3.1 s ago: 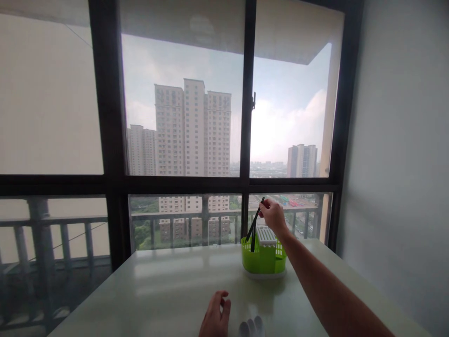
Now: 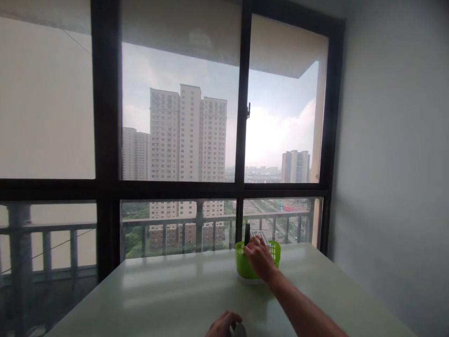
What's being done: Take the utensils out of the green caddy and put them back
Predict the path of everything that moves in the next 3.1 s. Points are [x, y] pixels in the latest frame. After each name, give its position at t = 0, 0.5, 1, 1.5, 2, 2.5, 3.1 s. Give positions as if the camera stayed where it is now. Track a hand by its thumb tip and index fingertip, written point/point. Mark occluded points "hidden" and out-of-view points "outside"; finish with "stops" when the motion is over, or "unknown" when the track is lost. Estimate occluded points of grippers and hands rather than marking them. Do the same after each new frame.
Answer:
white spoon: [241, 331] [249, 324] [257, 319] hidden hidden hidden hidden
white spoon: [237, 335] [237, 335] [237, 335] hidden hidden hidden [249, 284]
right hand: [248, 251]/[247, 254] [242, 315]/[238, 302] [253, 302]/[247, 300] [251, 238]/[249, 240] [250, 254]/[248, 258] outside/[216, 321] [254, 256]/[249, 256]

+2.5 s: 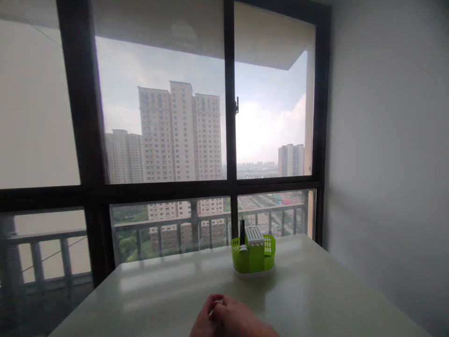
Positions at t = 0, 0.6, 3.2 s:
black chopsticks: [242, 233] [242, 233] [290, 220]
green utensil caddy: [253, 256] [253, 256] [299, 238]
left hand: [230, 315]/[226, 300] [216, 295]/[218, 297] [219, 299]/[219, 307]
right hand: [222, 332]/[214, 317] [248, 251]/[243, 252] [300, 229]/[315, 221]

